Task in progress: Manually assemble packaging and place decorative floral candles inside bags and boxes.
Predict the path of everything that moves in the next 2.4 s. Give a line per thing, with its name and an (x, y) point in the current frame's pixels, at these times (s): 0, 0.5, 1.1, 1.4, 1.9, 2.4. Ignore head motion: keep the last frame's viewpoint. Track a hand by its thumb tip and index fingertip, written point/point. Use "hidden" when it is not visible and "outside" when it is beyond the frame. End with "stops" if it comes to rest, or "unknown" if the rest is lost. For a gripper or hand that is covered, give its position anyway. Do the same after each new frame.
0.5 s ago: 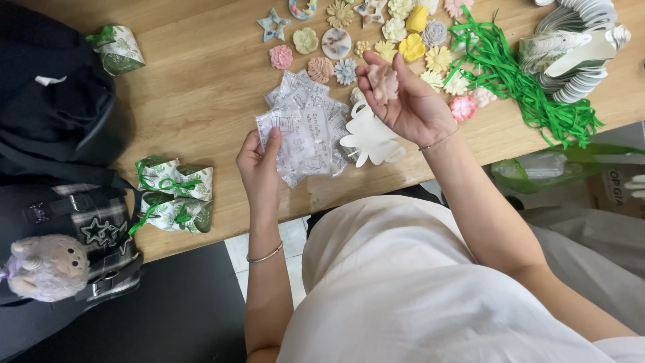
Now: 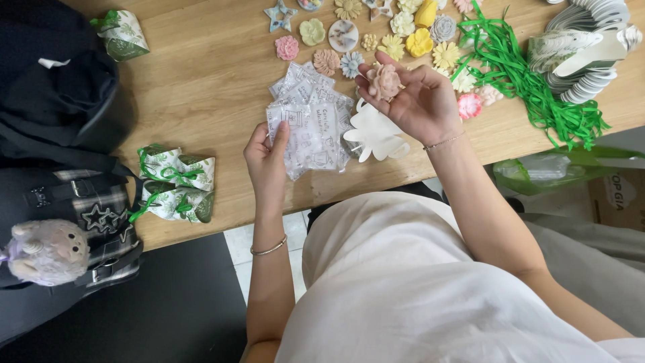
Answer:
dusty pink flower candle: (384, 82) (391, 72) (388, 91) (357, 97) (259, 56) (251, 65)
small clear printed plastic bag: (304, 136) (306, 135) (305, 135) (277, 145) (220, 155) (214, 118)
left hand: (284, 124)/(289, 122) (286, 123)/(290, 120) (285, 123)/(289, 127) (254, 134)/(261, 135) (205, 162)/(195, 141) (197, 129)/(191, 126)
right hand: (407, 74)/(378, 53) (411, 74)/(394, 42) (428, 60)/(380, 59) (367, 61)/(339, 91) (263, 66)/(252, 50) (257, 80)/(242, 48)

